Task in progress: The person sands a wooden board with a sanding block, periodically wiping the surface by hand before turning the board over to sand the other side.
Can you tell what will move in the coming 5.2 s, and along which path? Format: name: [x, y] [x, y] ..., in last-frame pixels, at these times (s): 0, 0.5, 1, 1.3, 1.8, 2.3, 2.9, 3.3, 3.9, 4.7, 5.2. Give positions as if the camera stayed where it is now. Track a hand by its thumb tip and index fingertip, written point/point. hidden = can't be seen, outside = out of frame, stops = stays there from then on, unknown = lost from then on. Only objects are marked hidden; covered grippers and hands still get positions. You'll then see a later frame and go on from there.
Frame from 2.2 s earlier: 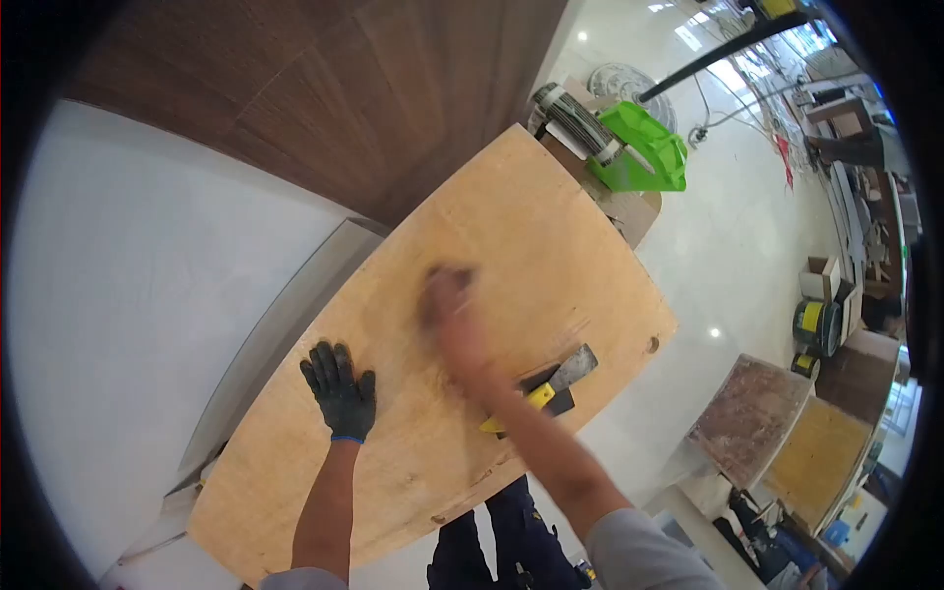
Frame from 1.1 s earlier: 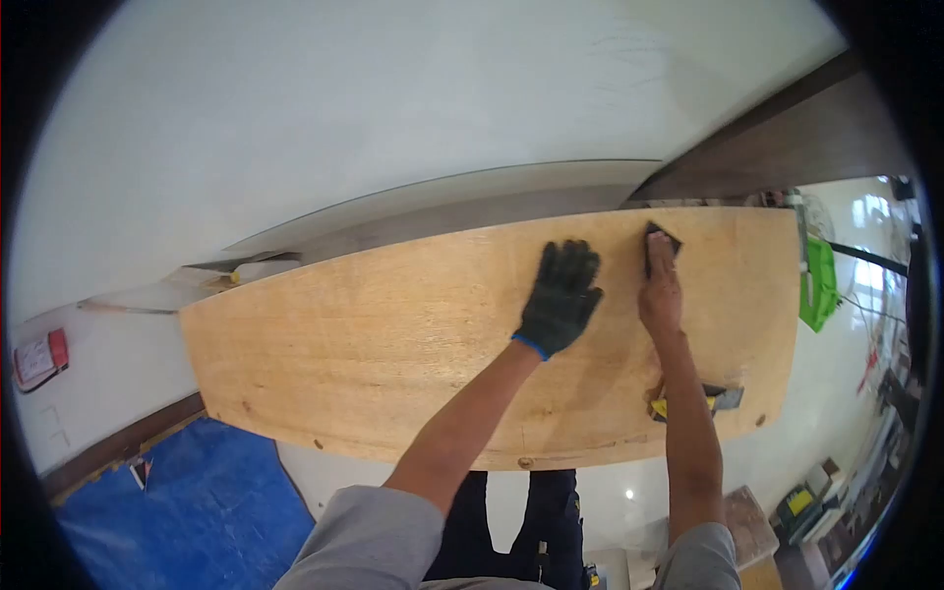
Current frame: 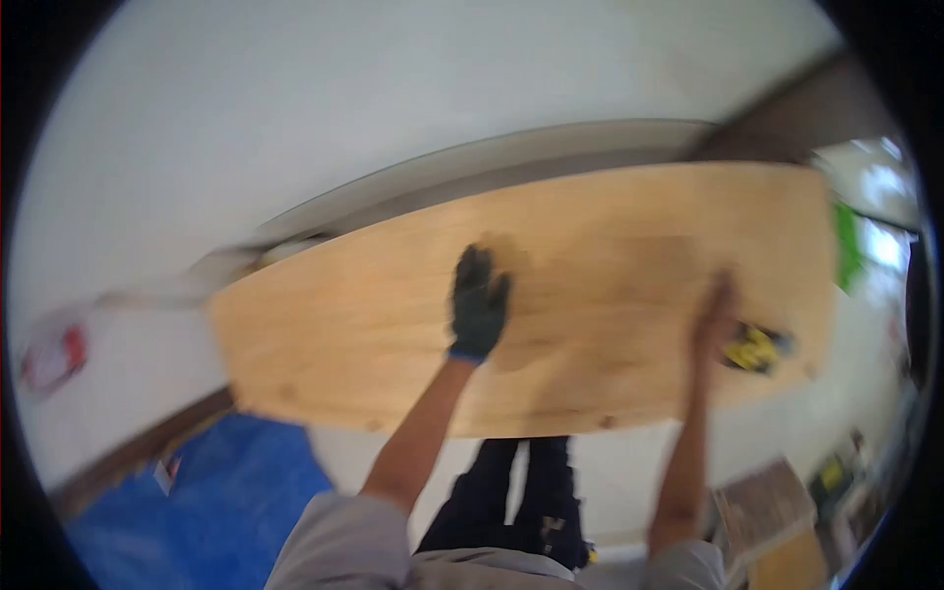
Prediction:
black sanding block: [721, 292] [715, 278] [709, 265] [711, 265] [533, 305] [643, 274] [563, 315] [581, 321] [702, 245] [724, 251] [661, 275]
left hand: [514, 283]/[492, 254] [460, 271]/[427, 245] [470, 264]/[443, 240] [470, 265]/[442, 240] [470, 264]/[444, 240] [470, 264]/[444, 239] [535, 301]/[540, 304] [553, 311]/[554, 309] [457, 212]/[441, 192] stops
right hand: [704, 291]/[716, 273] [715, 246]/[723, 233] [693, 267]/[714, 247] [694, 268]/[719, 252] [539, 322]/[530, 291] [666, 281]/[672, 266] [586, 328]/[580, 305] [589, 318]/[586, 305] [679, 246]/[700, 229] [716, 253]/[732, 235] [647, 283]/[669, 260]

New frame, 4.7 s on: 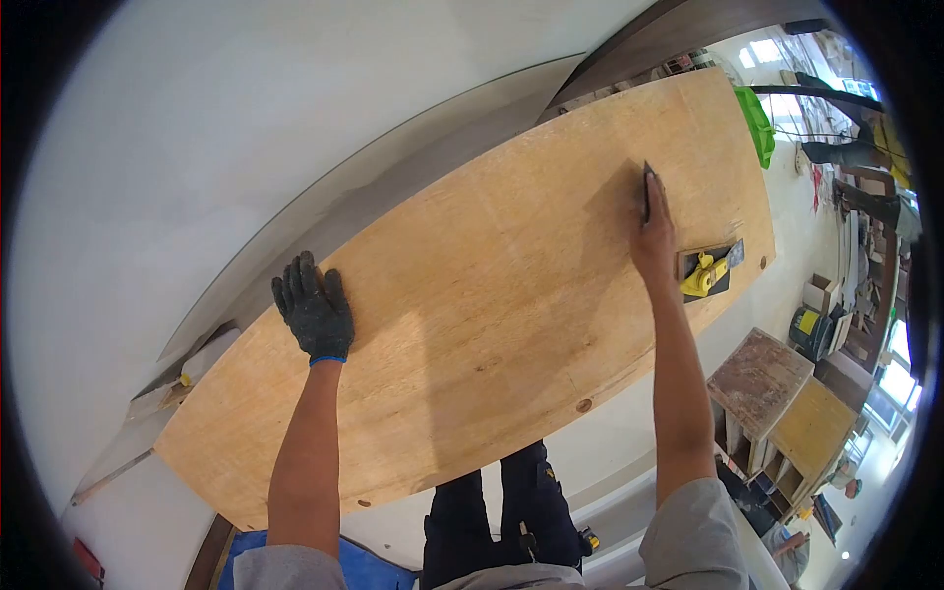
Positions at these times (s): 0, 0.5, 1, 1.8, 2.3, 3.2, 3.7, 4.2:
black sanding block: [649, 192] [589, 245] [603, 264] [610, 252] [506, 308] [590, 252] [447, 279] [418, 320]
right hand: [642, 198]/[653, 172] [574, 259]/[592, 226] [597, 287]/[609, 261] [607, 271]/[622, 243] [488, 320]/[496, 291] [548, 281]/[547, 246] [472, 278]/[468, 246] [441, 315]/[418, 288]

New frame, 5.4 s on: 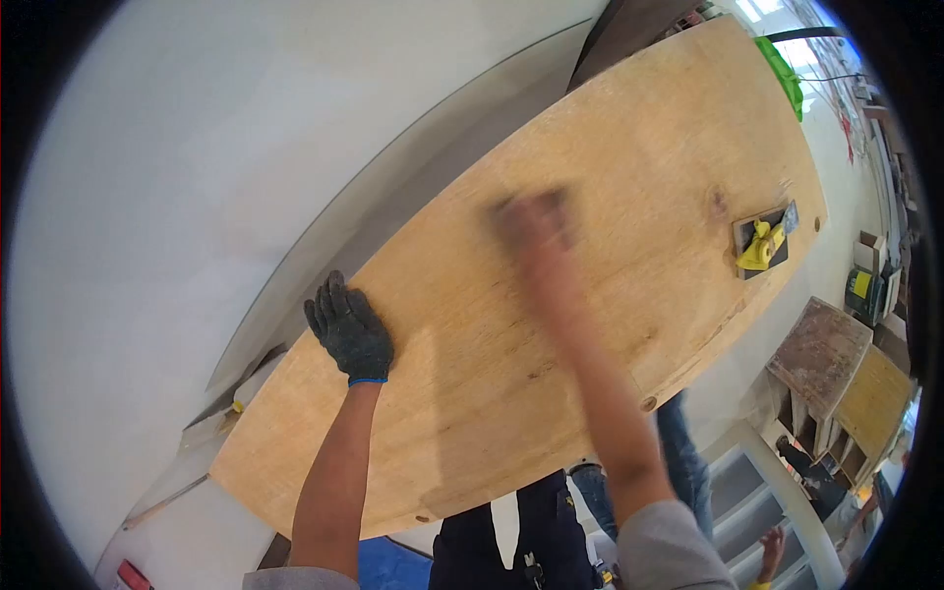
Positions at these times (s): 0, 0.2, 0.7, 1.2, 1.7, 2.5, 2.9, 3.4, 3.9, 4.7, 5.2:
black sanding block: [531, 220] [509, 302] [612, 287] [722, 307] [686, 359] [536, 369] [528, 303] [661, 154] [668, 149] [609, 243] [610, 242]
right hand: [531, 243]/[519, 209] [531, 312]/[503, 286] [610, 315]/[594, 292] [678, 336]/[681, 311] [670, 388]/[669, 367] [550, 392]/[525, 374] [550, 314]/[516, 297] [650, 180]/[644, 158] [651, 179]/[648, 143] [592, 290]/[592, 239] unknown

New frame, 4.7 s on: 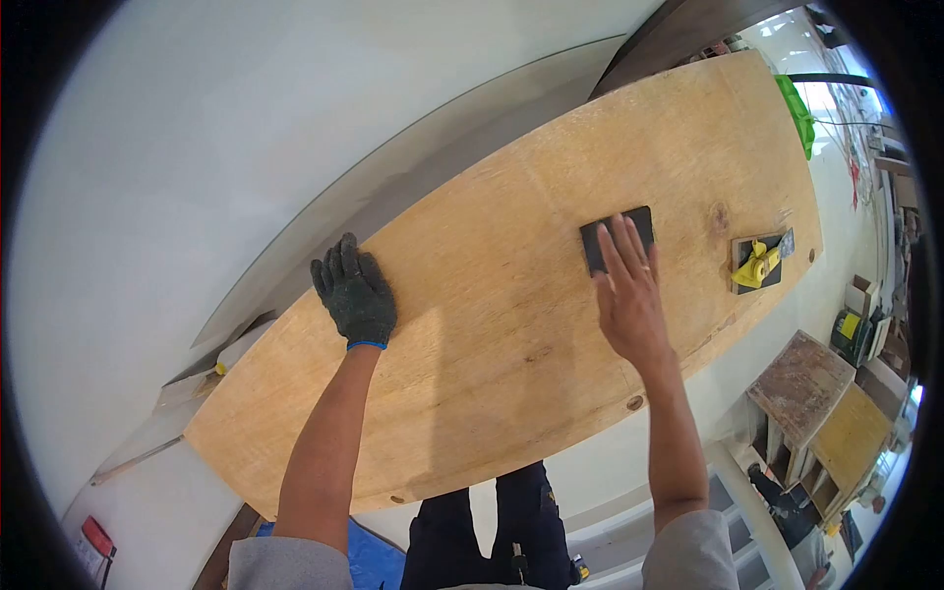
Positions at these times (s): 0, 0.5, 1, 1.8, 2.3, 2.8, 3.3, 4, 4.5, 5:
black sanding block: [617, 240] [618, 240] [618, 240] [646, 212] [614, 227] [616, 230] [616, 229] [712, 346] [655, 377] [665, 370]

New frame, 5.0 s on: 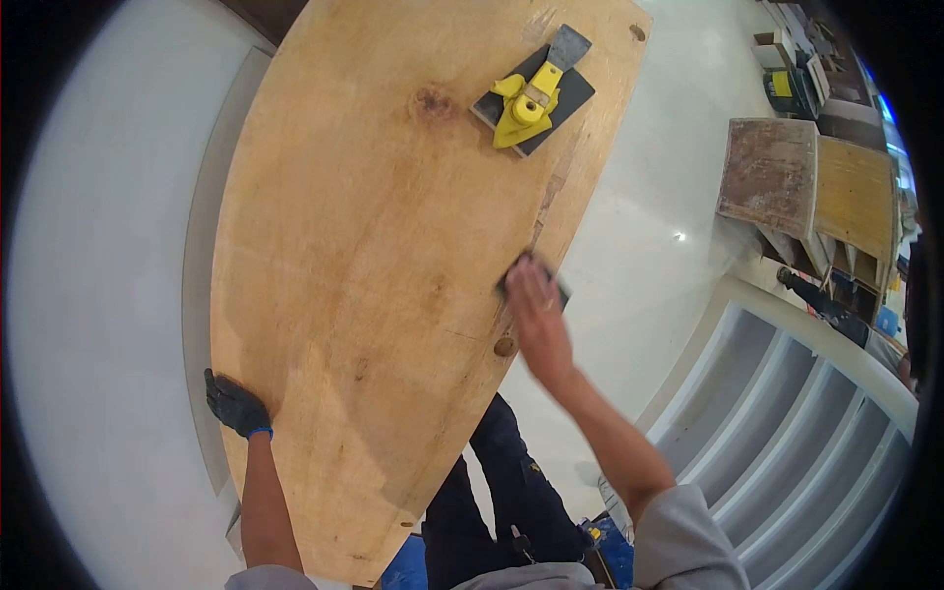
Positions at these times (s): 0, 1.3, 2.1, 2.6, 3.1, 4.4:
black sanding block: [533, 286] [500, 371] [477, 415] [478, 412] [480, 410] [469, 431]
right hand: [516, 312]/[515, 272] [496, 392]/[485, 366] [462, 434]/[480, 409] [470, 403]/[480, 401] [478, 399]/[486, 401] [472, 414]/[478, 408]

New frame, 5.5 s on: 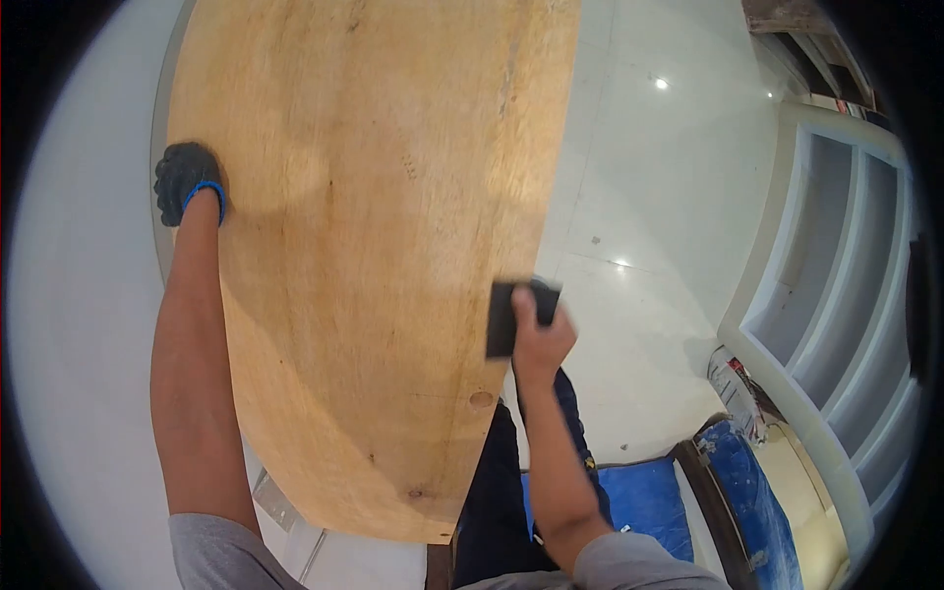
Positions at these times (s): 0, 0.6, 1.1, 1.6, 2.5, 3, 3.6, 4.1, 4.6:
black sanding block: [521, 317] [542, 184] [584, 302] [597, 390] [398, 357] [399, 354] [401, 351] [402, 345] [403, 338]
left hand: [180, 149]/[172, 159] [181, 145]/[172, 155] [182, 144]/[177, 154] [202, 172]/[182, 160] [386, 350]/[393, 337] [388, 349]/[394, 338] [391, 348]/[396, 331] [406, 353]/[393, 328] [393, 345]/[400, 327]
right hand: [519, 291]/[531, 291] [533, 169]/[546, 186] [578, 285]/[579, 299] [607, 386]/[598, 375] [533, 255]/[516, 194] [512, 356]/[496, 313] [497, 379]/[491, 335] [459, 402]/[468, 361] [466, 315]/[454, 272]

